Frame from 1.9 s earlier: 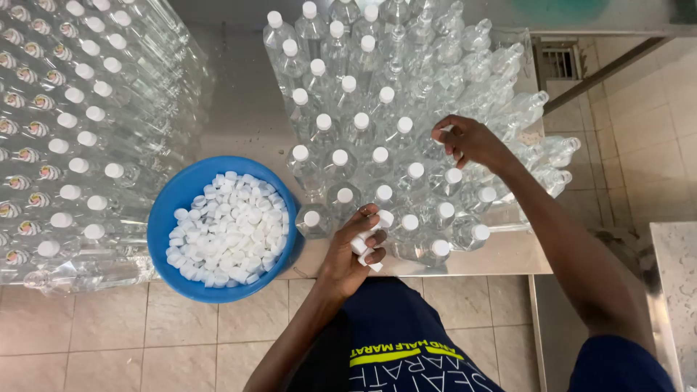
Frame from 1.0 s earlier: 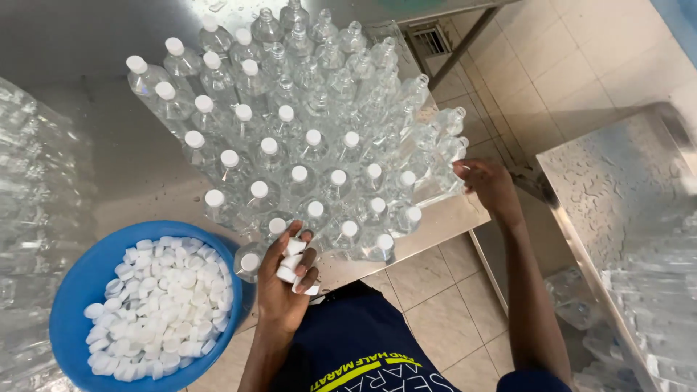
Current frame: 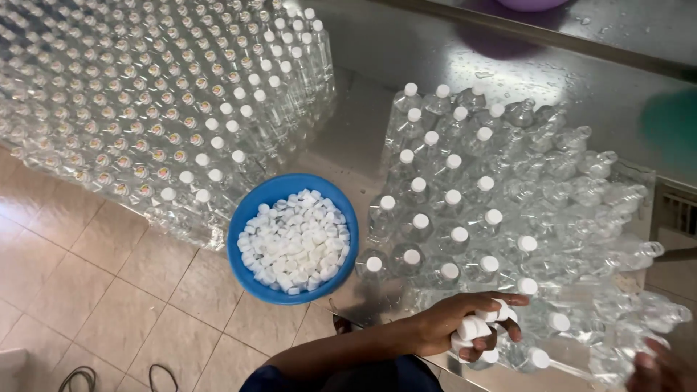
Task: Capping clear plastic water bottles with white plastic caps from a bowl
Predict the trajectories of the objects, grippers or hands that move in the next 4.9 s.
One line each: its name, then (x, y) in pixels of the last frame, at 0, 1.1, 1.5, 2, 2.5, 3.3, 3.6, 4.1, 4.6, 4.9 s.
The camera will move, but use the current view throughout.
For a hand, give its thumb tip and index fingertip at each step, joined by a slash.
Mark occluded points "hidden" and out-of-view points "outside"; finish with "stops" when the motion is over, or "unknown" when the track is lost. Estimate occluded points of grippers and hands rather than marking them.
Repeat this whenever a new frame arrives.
first handful of white caps: (479, 327) (456, 315) (458, 312) (468, 318) (465, 333) (428, 293) (429, 294) (423, 279) (397, 284) (395, 265)
white bottle cap: hidden hidden hidden (482, 303) (516, 312) (585, 266) stops
white bottle cap: hidden hidden hidden hidden hidden hidden hidden hidden (417, 300) (501, 254)
left hand: (502, 308)/(530, 303) (477, 290)/(493, 301) (479, 291)/(490, 300) (492, 281)/(514, 316) (496, 310)/(499, 333) (439, 264)/(449, 275) (440, 263)/(449, 275) (424, 244)/(435, 258) (403, 243)/(409, 258) (395, 234)/(403, 245)

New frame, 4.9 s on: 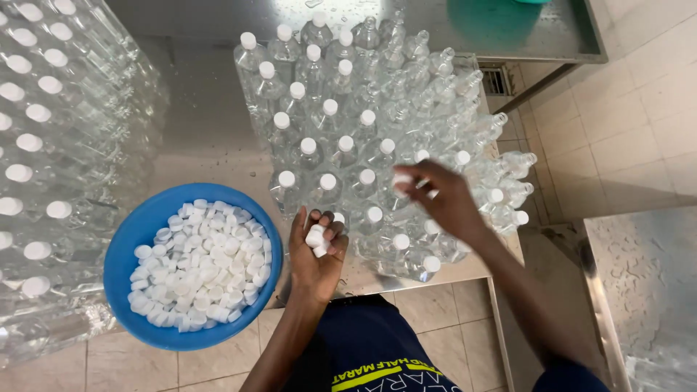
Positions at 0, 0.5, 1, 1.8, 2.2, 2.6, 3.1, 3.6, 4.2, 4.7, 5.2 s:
first handful of white caps: (318, 238) (339, 243) (352, 232) (337, 245) (331, 249) (338, 242) (338, 242) (321, 255) (310, 264) (330, 240) (336, 248)
white bottle cap: (403, 180) (429, 124) (425, 122) (428, 124) stops
white bottle cap: hidden hidden hidden hidden hidden hidden hidden hidden hidden (331, 224) (349, 212)
left hand: (303, 208)/(317, 216) (327, 226)/(336, 226) (340, 209)/(351, 216) (336, 228)/(337, 220) (320, 227)/(330, 224) (323, 214)/(345, 223) (339, 215)/(345, 216) (317, 241)/(316, 233) (295, 243)/(315, 239) (323, 222)/(337, 212) (326, 224)/(349, 212)
right hand: (400, 190)/(396, 172) (426, 124)/(420, 127) (422, 121)/(423, 121) (396, 105)/(402, 108) (406, 101)/(399, 100) (404, 92)/(404, 89) (352, 235)/(344, 215) (397, 80)/(406, 68) (400, 67)/(397, 73) (400, 65)/(404, 65) (351, 224)/(331, 207)

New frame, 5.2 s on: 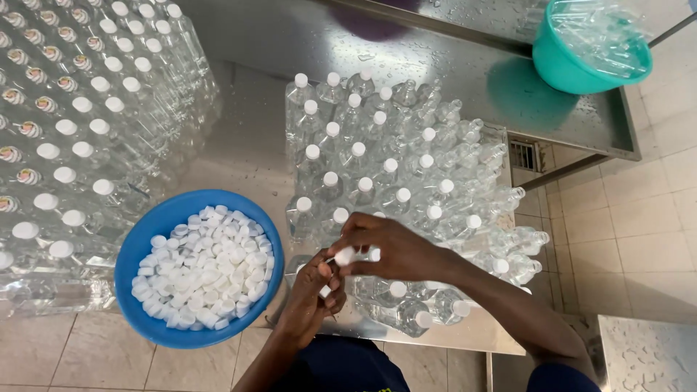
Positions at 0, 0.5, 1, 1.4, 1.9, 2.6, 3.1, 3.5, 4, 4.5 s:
first handful of white caps: (326, 287) (279, 286) (271, 281) (290, 272) (299, 263) (334, 266) (474, 152) (438, 110) (406, 106) (405, 110)
white bottle cap: (345, 256) (402, 137) stops
left hand: (322, 263)/(347, 256) (279, 270)/(277, 257) (271, 267)/(268, 265) (282, 262)/(284, 262) (299, 262)/(293, 257) (334, 271)/(321, 268) (256, 255)/(264, 248) (219, 276)/(232, 267) (223, 279)/(232, 271) (215, 268)/(225, 262)
right hand: (345, 268)/(331, 247) (390, 140)/(397, 134) (403, 132)/(396, 136) (400, 129)/(395, 134) (370, 193)/(359, 169) (335, 278)/(326, 255) (460, 163)/(472, 126) (432, 107)/(436, 105) (410, 101)/(399, 104) (405, 106)/(398, 109)

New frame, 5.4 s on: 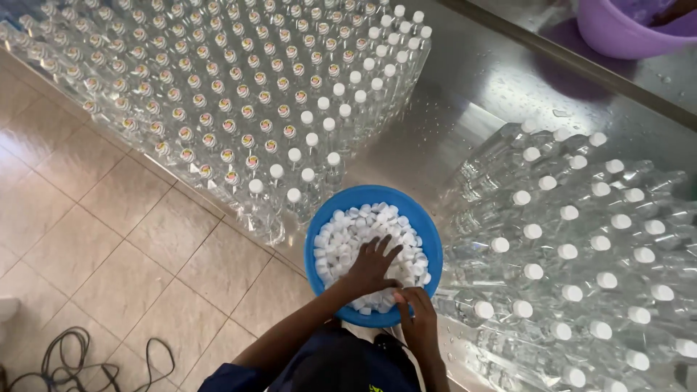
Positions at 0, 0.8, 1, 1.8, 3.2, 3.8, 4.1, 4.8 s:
left hand: (401, 284)/(400, 244) (401, 273)/(396, 243) (401, 272)/(397, 243) (397, 266)/(394, 241) (404, 267)/(392, 240) (396, 264)/(392, 241) (395, 263)/(391, 240) (369, 219)/(372, 221)
right hand: (398, 298)/(393, 292) (404, 275)/(397, 277) stops

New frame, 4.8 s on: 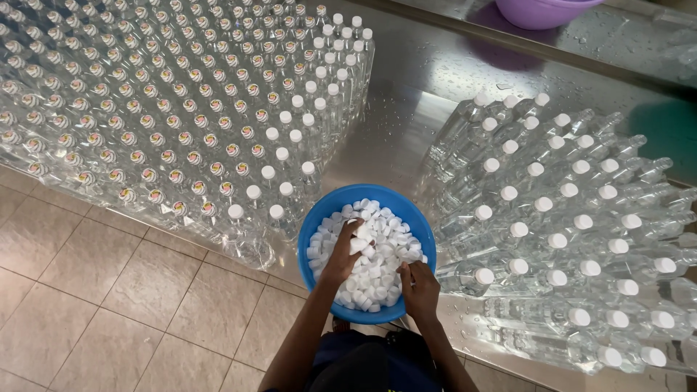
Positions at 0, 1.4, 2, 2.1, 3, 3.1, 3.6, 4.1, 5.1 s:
second handful of white caps: (360, 241) (357, 252) (359, 255) (359, 252) (396, 276) (392, 293) (398, 284) (403, 289) (439, 297)
white bottle cap: hidden (374, 269) (414, 297) (434, 303) (592, 102) (581, 111) (582, 112) (581, 112) (606, 108)
left hand: (360, 220)/(362, 222) (353, 235)/(353, 231) (356, 237)/(356, 233) (357, 235)/(358, 231) (386, 262)/(386, 256) (382, 276)/(383, 267) (390, 268)/(387, 260) (395, 270)/(392, 260) (443, 279)/(444, 256)
right hand: (405, 263)/(398, 275) (370, 270)/(375, 253) (414, 302)/(412, 289) (440, 302)/(432, 292) (590, 101)/(584, 104) (581, 103)/(577, 105) (583, 109)/(578, 112) (579, 104)/(586, 110) (449, 267)/(435, 246)

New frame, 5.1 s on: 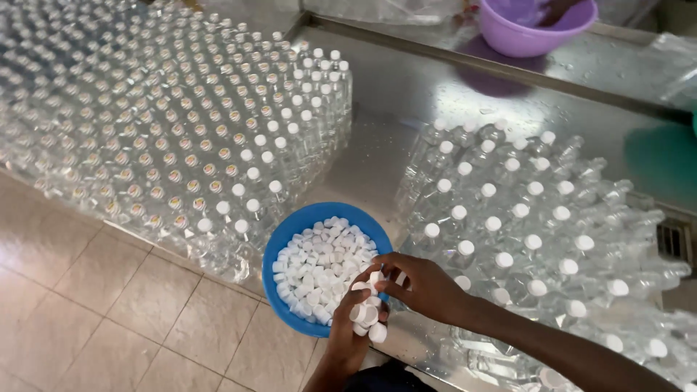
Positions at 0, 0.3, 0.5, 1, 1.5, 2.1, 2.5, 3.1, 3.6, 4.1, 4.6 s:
second handful of white caps: (367, 314) (377, 313) (368, 307) (344, 299) (351, 308) (364, 308) (367, 309) (375, 302) (370, 310) (351, 294) (329, 289)
white bottle cap: (377, 279) (398, 267) (442, 229) (590, 151) (578, 159) (575, 164) (574, 164) (580, 162) (580, 162) (580, 162) hidden
white bottle cap: hidden hidden hidden hidden hidden hidden hidden hidden hidden (435, 229) (614, 164)
left hand: (371, 297)/(378, 274) (385, 305)/(385, 286) (366, 285)/(375, 275) (339, 279)/(344, 272) (345, 285)/(349, 279) (360, 284)/(364, 280) (361, 285)/(368, 280) (372, 277)/(382, 277) (371, 280)/(381, 285) (346, 272)/(360, 266) (324, 265)/(334, 262)
right hand: (377, 284)/(372, 264) (398, 271)/(389, 259) (441, 238)/(432, 215) (586, 150)/(582, 164) (567, 154)/(578, 158) (575, 161)/(567, 163) (573, 159)/(566, 163) (396, 276)/(385, 262) (377, 279)/(368, 282) (438, 230)/(428, 217) (617, 158)/(610, 157)

